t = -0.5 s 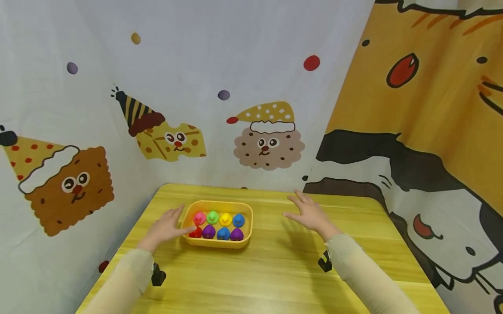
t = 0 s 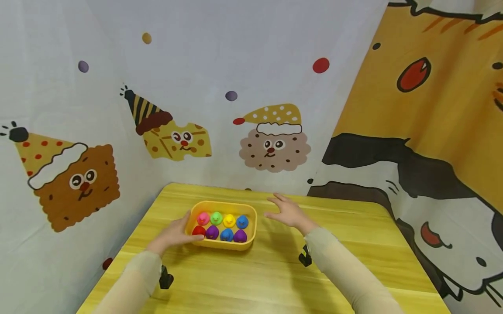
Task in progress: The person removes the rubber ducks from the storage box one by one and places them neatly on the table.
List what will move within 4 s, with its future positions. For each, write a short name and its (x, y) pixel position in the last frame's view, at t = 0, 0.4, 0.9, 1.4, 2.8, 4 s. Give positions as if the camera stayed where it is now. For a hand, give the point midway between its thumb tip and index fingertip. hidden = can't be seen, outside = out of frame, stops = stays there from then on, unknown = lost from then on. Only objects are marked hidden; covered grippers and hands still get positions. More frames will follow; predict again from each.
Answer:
blue rubber duck: (242, 222) (242, 222) (242, 222) (242, 222) (241, 222) (244, 212)
right hand: (267, 207) (255, 208) (248, 210) (243, 214) (241, 222) (244, 212)

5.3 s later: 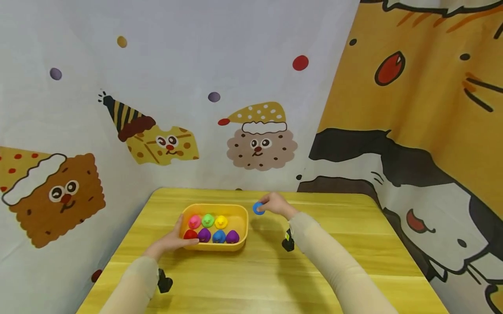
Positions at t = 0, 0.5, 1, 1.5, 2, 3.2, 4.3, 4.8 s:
blue rubber duck: (259, 208) (262, 212) (263, 217) stops
right hand: (258, 208) (262, 213) (262, 217) (264, 218) (264, 219) (259, 208) (229, 230) (230, 236)

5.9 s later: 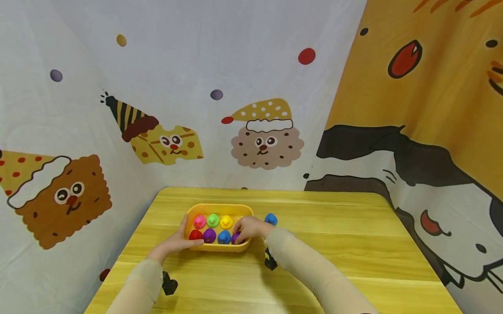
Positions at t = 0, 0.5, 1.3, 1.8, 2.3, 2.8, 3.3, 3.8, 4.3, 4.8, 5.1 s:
purple rubber duck: (237, 238) (236, 238) (238, 232) (241, 227) (247, 221) (256, 217) (264, 214) (274, 213) (282, 215) (287, 218) (287, 219)
right hand: (235, 241) (236, 241) (238, 234) (241, 227) (247, 222) (255, 218) (264, 214) (275, 214) (283, 216) (288, 219) (289, 221)

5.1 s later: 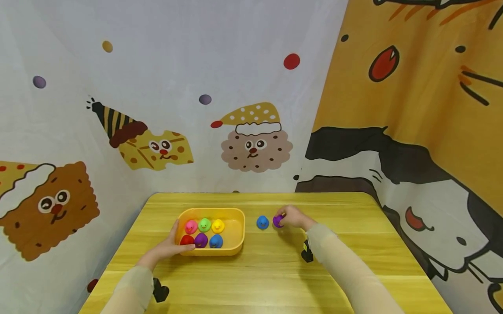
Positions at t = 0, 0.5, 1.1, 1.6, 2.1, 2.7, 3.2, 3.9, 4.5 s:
right hand: (280, 223) (280, 224) (280, 224) (279, 224) (279, 223) (266, 212) (233, 217) (214, 228) (213, 237)

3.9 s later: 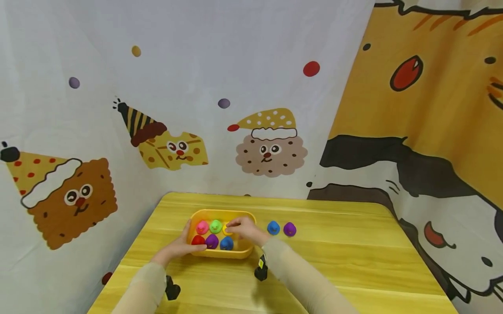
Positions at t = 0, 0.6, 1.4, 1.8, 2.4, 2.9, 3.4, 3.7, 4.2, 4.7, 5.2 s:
blue rubber duck: (226, 244) (226, 244) (227, 244) (226, 244) (226, 243) (224, 238) (228, 235) (230, 232) (234, 227) (247, 221) (263, 217)
right hand: (226, 230) (224, 239) (223, 245) (223, 245) (223, 243) (223, 239) (226, 235) (228, 233) (233, 227) (246, 219) (263, 216)

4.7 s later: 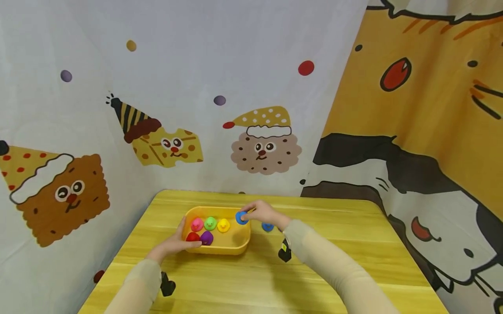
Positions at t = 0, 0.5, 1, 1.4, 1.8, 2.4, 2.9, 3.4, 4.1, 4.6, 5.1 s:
blue rubber duck: (242, 217) (258, 214) (272, 213) (279, 213) (288, 214) (297, 219) (301, 223) (301, 226) stops
right hand: (241, 216) (257, 212) (272, 212) (279, 212) (288, 214) (297, 216) (301, 221) (302, 224) stops

